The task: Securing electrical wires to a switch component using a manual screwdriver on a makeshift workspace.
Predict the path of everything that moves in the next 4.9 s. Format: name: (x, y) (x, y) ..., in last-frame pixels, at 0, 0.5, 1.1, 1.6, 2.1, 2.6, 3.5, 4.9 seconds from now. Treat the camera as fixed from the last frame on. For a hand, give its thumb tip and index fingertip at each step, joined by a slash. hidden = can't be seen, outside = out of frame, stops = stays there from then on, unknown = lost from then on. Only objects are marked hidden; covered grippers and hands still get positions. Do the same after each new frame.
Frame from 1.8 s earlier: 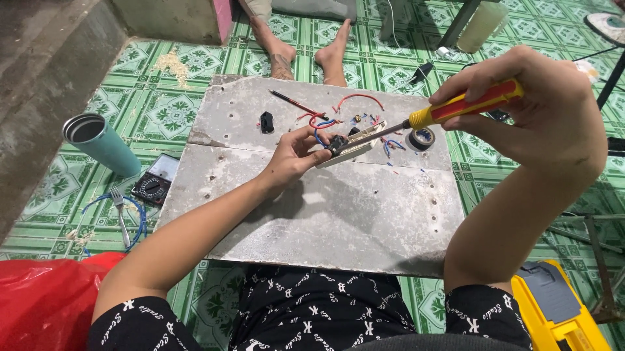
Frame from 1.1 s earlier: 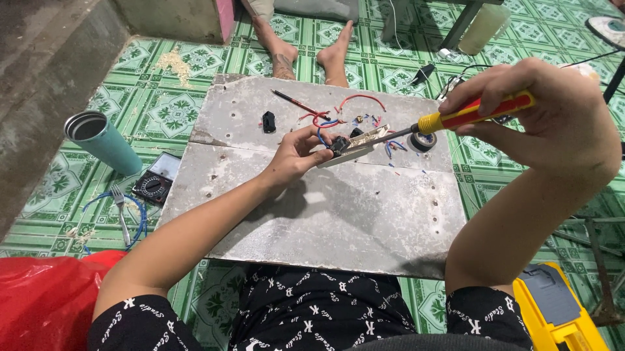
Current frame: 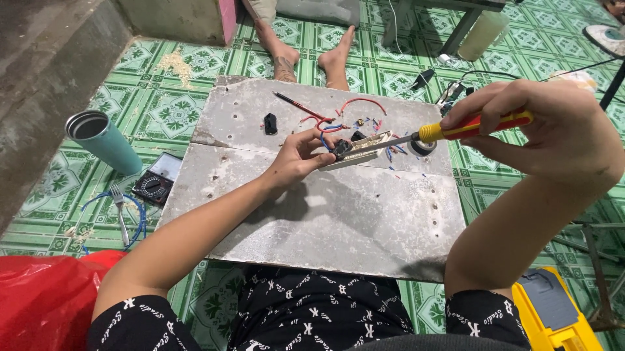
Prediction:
red and yellow screwdriver: (432, 133) (433, 131) (429, 118) (422, 115) (416, 111) (415, 105) (415, 103) (412, 98)
white switch plate with red and blue wires: (353, 150) (353, 151) (351, 150) (347, 146) (346, 143) (345, 139) stops
left hand: (333, 161)/(329, 150) (333, 162)/(329, 152) (334, 161)/(330, 150) (330, 156)/(325, 145) (328, 154)/(323, 146) (327, 151)/(320, 143) stops
right hand: (472, 146)/(491, 128) (474, 146)/(491, 128) (459, 120)/(460, 79) (461, 119)/(455, 71) (453, 110)/(447, 48) (445, 104)/(457, 36) (436, 104)/(443, 26) (434, 96)/(439, 37)

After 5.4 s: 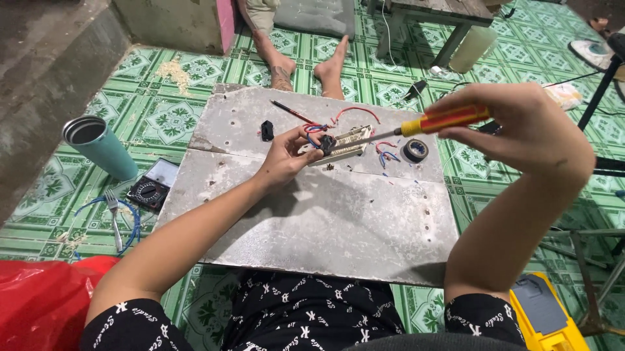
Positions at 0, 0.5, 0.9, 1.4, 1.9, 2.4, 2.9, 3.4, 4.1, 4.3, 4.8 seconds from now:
red and yellow screwdriver: (411, 128) (425, 206) (416, 235) (413, 235) (409, 237) (409, 238) (408, 239) (406, 240) stops
white switch plate with red and blue wires: (339, 146) (346, 179) (348, 199) (350, 199) (350, 197) (348, 198) stops
left hand: (322, 157)/(315, 149) (331, 183)/(332, 175) (334, 200)/(336, 191) (333, 200)/(338, 191) (335, 198)/(334, 190) (334, 193)/(336, 187) (333, 193)/(331, 189) (333, 192)/(330, 190) (331, 196)/(339, 184) (329, 197)/(331, 190) (330, 197)/(330, 194)
right hand: (447, 143)/(434, 110) (445, 229)/(435, 205) (423, 253)/(420, 232) (420, 253)/(421, 232) (413, 254)/(416, 234) (413, 252)/(415, 236) (407, 259)/(418, 227) (409, 256)/(421, 237) (407, 262)/(425, 252) (408, 259)/(422, 250) (408, 261)/(421, 249)

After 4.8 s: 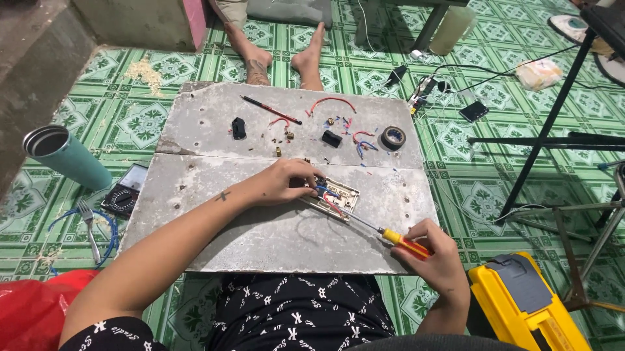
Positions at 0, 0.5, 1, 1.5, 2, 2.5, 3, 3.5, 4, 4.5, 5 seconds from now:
right hand: (394, 253)/(407, 240) (397, 246)/(403, 233) (394, 246)/(402, 232) (391, 253)/(400, 238) (391, 253)/(401, 238) (393, 252)/(403, 237) (392, 253)/(400, 235) (390, 257)/(403, 227) stops

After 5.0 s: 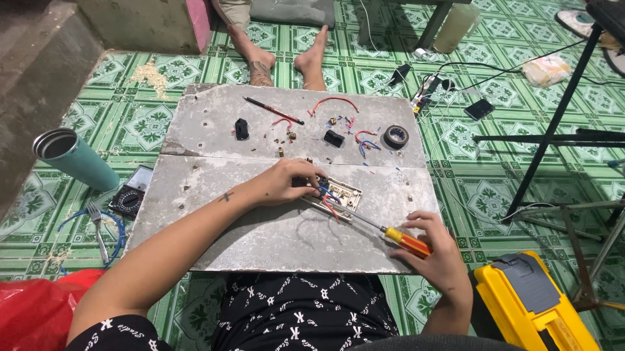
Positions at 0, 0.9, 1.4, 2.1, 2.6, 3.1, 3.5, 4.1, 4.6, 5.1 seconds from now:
right hand: (392, 255)/(404, 226) (399, 244)/(398, 232) (395, 246)/(398, 228) (395, 239)/(404, 229) (396, 247)/(400, 228) (397, 242)/(404, 231) stops

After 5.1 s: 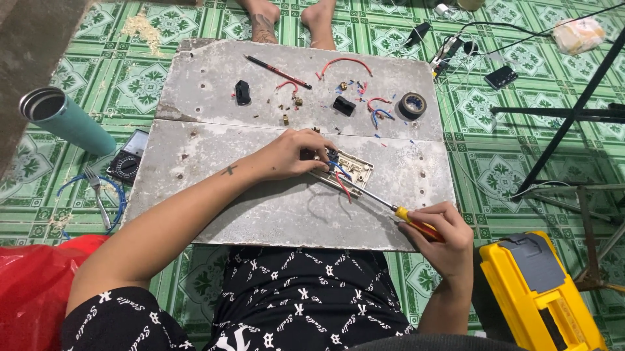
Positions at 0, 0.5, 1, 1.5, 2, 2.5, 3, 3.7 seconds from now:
red and yellow screwdriver: (402, 213) (404, 211) (399, 215) (403, 213) (401, 214) (392, 209) (388, 206) (401, 211)
right hand: (401, 220)/(407, 212) (404, 223)/(403, 207) (399, 227)/(393, 203) (403, 226)/(395, 195) (401, 228)/(393, 205) (399, 224)/(383, 203) stops

